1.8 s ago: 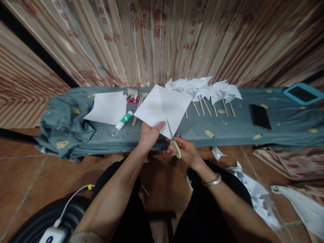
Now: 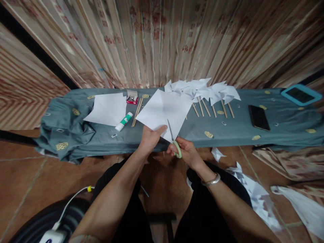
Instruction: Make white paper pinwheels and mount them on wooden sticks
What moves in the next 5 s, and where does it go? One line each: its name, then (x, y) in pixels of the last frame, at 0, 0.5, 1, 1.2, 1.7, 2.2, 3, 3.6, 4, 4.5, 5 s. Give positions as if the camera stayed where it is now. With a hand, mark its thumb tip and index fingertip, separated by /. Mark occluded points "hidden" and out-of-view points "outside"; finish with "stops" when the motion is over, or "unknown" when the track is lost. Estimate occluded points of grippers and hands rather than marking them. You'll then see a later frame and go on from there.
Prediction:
white paper square: (164, 113) (164, 114) (163, 114) (164, 114) (158, 112) (169, 126) (184, 125) (158, 111) (153, 107) (156, 109) (157, 110)
green-handled scissors: (173, 140) (173, 140) (173, 140) (173, 140) (171, 143) (199, 128) (205, 127) (182, 139) (176, 148) stops
left hand: (168, 126)/(163, 121) (168, 127)/(163, 121) (167, 126)/(163, 122) (167, 126)/(163, 123) (162, 124)/(157, 117) (160, 132)/(158, 136) (169, 129)/(166, 127) (152, 115)/(148, 109) (148, 113)/(142, 107) (152, 115)/(147, 110) (152, 116)/(147, 110)
right hand: (168, 145)/(170, 148) (167, 146)/(170, 147) (167, 147)/(169, 148) (166, 146)/(169, 147) (169, 151)/(167, 147) (193, 133)/(190, 130) (193, 125)/(198, 127) (179, 145)/(174, 143) (173, 159)/(170, 155) stops

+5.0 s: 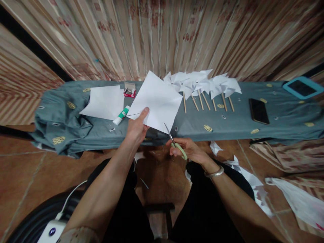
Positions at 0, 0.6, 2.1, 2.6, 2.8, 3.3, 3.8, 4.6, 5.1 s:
white paper square: (155, 103) (154, 102) (159, 106) (161, 108) stops
left hand: (150, 109)/(145, 103) (149, 107)/(144, 103) (153, 111)/(149, 106) (155, 113)/(150, 108) (155, 113)/(151, 108) (156, 114)/(153, 111) (157, 114)/(154, 111) (157, 114)/(153, 110) (155, 113)/(151, 108)
right hand: (169, 152)/(167, 147) (169, 151)/(168, 147) (167, 149)/(167, 143) (167, 148)/(166, 143) (167, 148)/(166, 143) (166, 146)/(167, 143) (166, 145)/(167, 143) (166, 146)/(167, 144) (166, 149)/(166, 146)

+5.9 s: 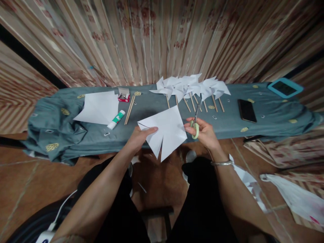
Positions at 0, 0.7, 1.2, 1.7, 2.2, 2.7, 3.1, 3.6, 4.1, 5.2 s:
white paper square: (164, 130) (172, 121) (160, 116) (149, 115) (152, 115) (153, 115) (150, 115) (153, 113) (151, 110) (143, 105)
green-handled scissors: (195, 124) (194, 120) (178, 120) (173, 122) (173, 123) (172, 125) (170, 127) (172, 128) (168, 132) (157, 149)
left hand: (159, 128)/(155, 125) (155, 122)/(161, 124) (163, 121)/(158, 121) (147, 121)/(144, 115) (155, 123)/(149, 113) (153, 123)/(148, 116) (151, 122)/(147, 117) (155, 120)/(151, 115) (153, 118)/(148, 114) (144, 112)/(140, 111)
right hand: (184, 128)/(187, 122) (182, 124)/(185, 121) (167, 122)/(171, 119) (161, 125)/(165, 122) (164, 123)/(167, 125) (162, 126)/(166, 126) (161, 128)/(164, 130) (162, 131)/(165, 132) (159, 136)/(161, 134) (151, 157)/(152, 156)

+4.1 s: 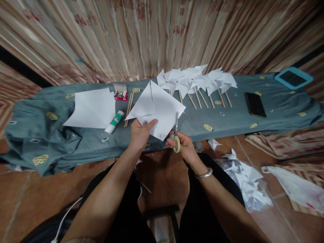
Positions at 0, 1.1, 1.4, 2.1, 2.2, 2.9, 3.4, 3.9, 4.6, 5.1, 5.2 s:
white paper square: (156, 110) (145, 104) (148, 106) (150, 108) (150, 108) (151, 108) (149, 108) (149, 108) (151, 110) stops
green-handled scissors: (176, 134) (164, 155) (164, 152) (163, 150) stops
left hand: (158, 120)/(152, 115) (147, 114)/(143, 112) (150, 115)/(145, 112) (153, 117)/(148, 113) (153, 117)/(148, 113) (154, 118)/(148, 114) (153, 118)/(147, 114) (153, 118)/(146, 114) (154, 120)/(149, 116) stops
right hand: (167, 140)/(168, 137) (159, 165)/(159, 162) (158, 162)/(156, 158) (158, 157)/(156, 156) (158, 157)/(156, 155) (156, 159)/(156, 156) stops

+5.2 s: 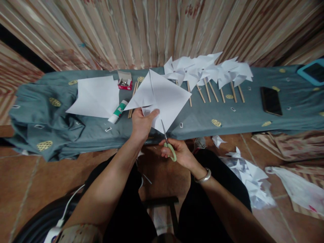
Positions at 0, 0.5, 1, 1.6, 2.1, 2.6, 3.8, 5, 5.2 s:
white paper square: (157, 100) (158, 101) (157, 101) (158, 102) (159, 103) (159, 104) (161, 105) stops
left hand: (159, 110)/(154, 107) (160, 111)/(155, 109) (159, 112)/(152, 106) (160, 113)/(154, 108) (161, 114)/(155, 110) (162, 115)/(155, 110) (163, 116)/(156, 112) (164, 118)/(158, 114) (164, 118)/(159, 115)

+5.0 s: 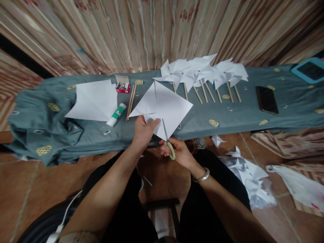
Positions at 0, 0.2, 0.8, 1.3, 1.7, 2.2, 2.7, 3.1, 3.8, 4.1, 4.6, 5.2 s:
white paper square: (159, 109) (159, 109) (161, 110) (161, 111) (161, 111) (160, 111) (160, 111) (160, 111) (148, 105) (146, 106) (165, 123) (169, 129)
green-handled scissors: (168, 140) (168, 140) (168, 140) (168, 140) (168, 140) (168, 140) (168, 140) (168, 142) (168, 143) (177, 145) (200, 125) (196, 125)
left hand: (161, 119)/(156, 116) (161, 120)/(156, 117) (161, 121)/(157, 119) (162, 121)/(158, 120) (162, 122)/(157, 120) (162, 121)/(158, 120) (162, 121)/(157, 119) (161, 121)/(155, 117) (151, 115)/(144, 108) (147, 115)/(140, 107) (159, 130)/(155, 118) (165, 129)/(161, 121)
right hand: (159, 149)/(161, 147) (159, 148)/(161, 147) (159, 148)/(161, 147) (159, 148)/(162, 148) (159, 147)/(161, 148) (159, 146)/(161, 148) (159, 146)/(161, 148) (160, 147)/(160, 147) (162, 151)/(162, 148) (171, 152)/(171, 152) (193, 126)/(188, 125) (185, 131)/(185, 125)

